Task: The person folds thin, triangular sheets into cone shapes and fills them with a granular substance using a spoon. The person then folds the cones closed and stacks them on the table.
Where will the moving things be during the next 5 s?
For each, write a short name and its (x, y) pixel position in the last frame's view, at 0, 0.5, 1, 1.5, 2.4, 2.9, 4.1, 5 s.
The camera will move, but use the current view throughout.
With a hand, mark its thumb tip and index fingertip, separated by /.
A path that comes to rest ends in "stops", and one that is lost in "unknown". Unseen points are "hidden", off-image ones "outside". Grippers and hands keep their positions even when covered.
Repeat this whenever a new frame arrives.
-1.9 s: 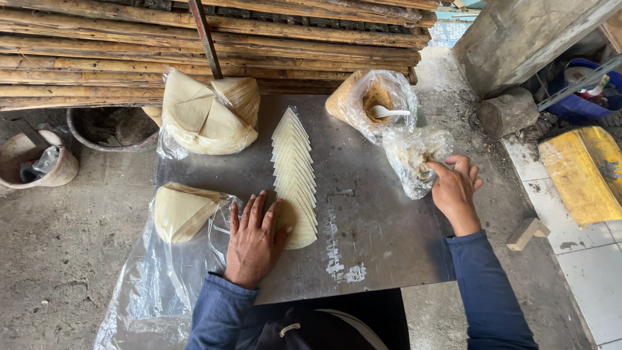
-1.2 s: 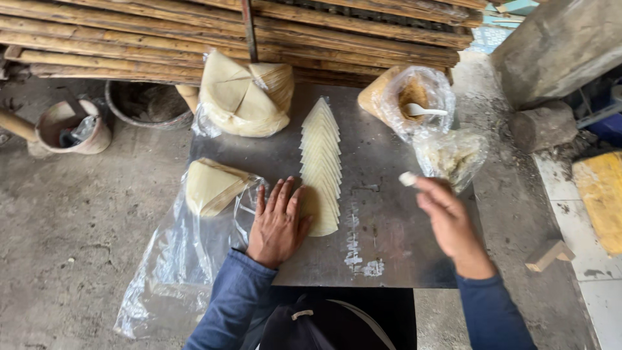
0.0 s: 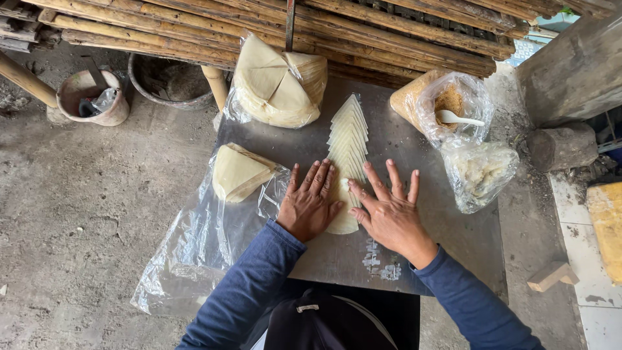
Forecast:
left hand: (341, 202)/(331, 165) (341, 201)/(331, 165) (341, 201)/(331, 164) (341, 202)/(332, 169) (342, 202)/(334, 166) (343, 202)/(333, 166) (339, 164)/(335, 138) (340, 163)/(336, 136)
right hand: (353, 212)/(351, 184) (361, 215)/(350, 189) (355, 211)/(344, 183) (353, 186)/(349, 157) (353, 190)/(356, 154) (352, 194)/(345, 163) (354, 171)/(359, 141) (348, 176)/(346, 146)

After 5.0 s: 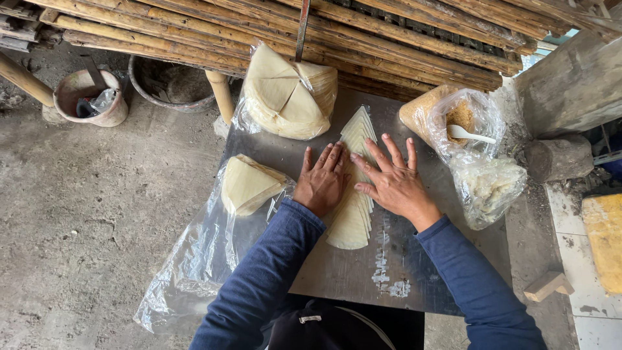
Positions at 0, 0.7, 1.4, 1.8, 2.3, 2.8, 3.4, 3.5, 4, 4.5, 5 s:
right hand: (356, 189)/(354, 158) (377, 154)/(359, 136) (370, 161)/(370, 138) (367, 157)/(365, 136) (372, 142)/(374, 122) (371, 118)/(362, 115) (360, 114)/(359, 119) (362, 113)/(361, 121) (371, 116)/(373, 118) (371, 125)/(374, 127) (370, 115)/(370, 117)

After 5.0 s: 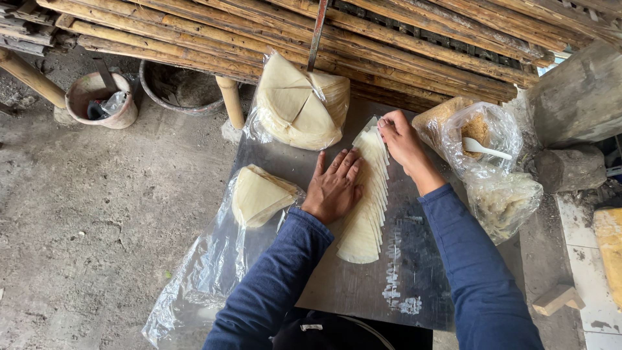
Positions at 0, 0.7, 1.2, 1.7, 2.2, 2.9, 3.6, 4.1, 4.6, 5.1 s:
right hand: (381, 123)/(381, 125) (367, 134)/(363, 131) (365, 147)/(360, 135) (381, 123)/(384, 112) (374, 160)/(372, 143) (374, 161)/(374, 144) (388, 150)/(376, 153) (398, 144)/(381, 137) (509, 217)/(494, 200) (515, 226)/(504, 207)

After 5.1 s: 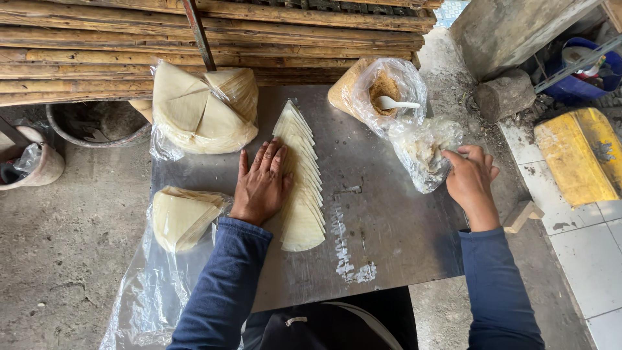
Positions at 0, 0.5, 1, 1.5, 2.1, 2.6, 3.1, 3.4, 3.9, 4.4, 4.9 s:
right hand: (457, 172)/(444, 156) (454, 173)/(437, 167) (381, 162)/(367, 150) (323, 139)/(299, 127) (330, 138)/(297, 128) (324, 125)/(293, 113) (327, 111)/(302, 110) (319, 107)/(303, 108) (317, 112)/(295, 103) (331, 117)/(308, 104) (325, 112)/(300, 99)

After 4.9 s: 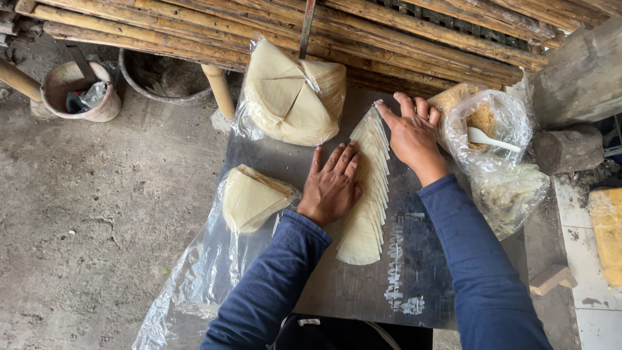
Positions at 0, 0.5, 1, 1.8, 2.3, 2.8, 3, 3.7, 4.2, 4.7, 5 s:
left hand: (358, 185)/(357, 152) (358, 185)/(356, 151) (358, 183)/(356, 152) (356, 184)/(355, 151) (355, 183)/(353, 150) (353, 181)/(350, 150) (353, 180)/(351, 148) (355, 174)/(355, 146) (364, 204)/(371, 182) (339, 278)/(352, 253) (338, 276)/(346, 255)
right hand: (401, 125)/(378, 106) (392, 139)/(367, 122) (403, 142)/(380, 126) (399, 139)/(383, 118) (404, 163)/(369, 143) (418, 160)/(400, 138) (402, 183)/(388, 165) (453, 205)/(396, 193) (427, 241)/(365, 249) (389, 256)/(356, 246) (371, 280)/(360, 240)

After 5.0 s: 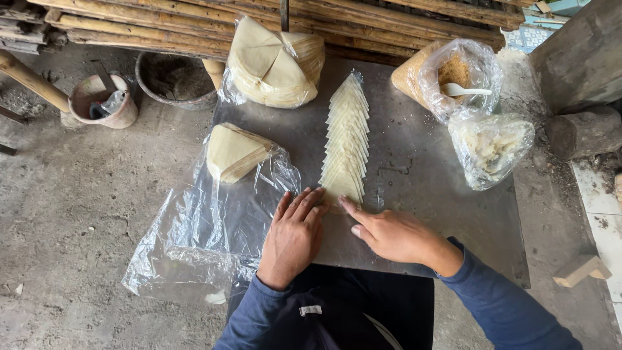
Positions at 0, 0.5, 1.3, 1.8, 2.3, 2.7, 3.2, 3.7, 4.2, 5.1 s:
thin triangular pastry sheet: (341, 192) (341, 192) (341, 192) (339, 190) (354, 170) (397, 138) (359, 220) (355, 225) stops
left hand: (318, 223)/(325, 202) (319, 225)/(324, 201) (324, 210)/(317, 196) (324, 199)/(318, 194) (326, 199)/(322, 192) (326, 199)/(322, 192) (335, 222)/(329, 213) (336, 230)/(330, 226) stops
right hand: (352, 228)/(340, 192) (369, 225)/(353, 198) (363, 209)/(359, 188) (336, 212)/(340, 199) (365, 166)/(367, 162) (401, 136)/(404, 132) (351, 241)/(354, 233) (439, 187)/(444, 173) (458, 93)/(466, 89) (478, 88)/(474, 88)

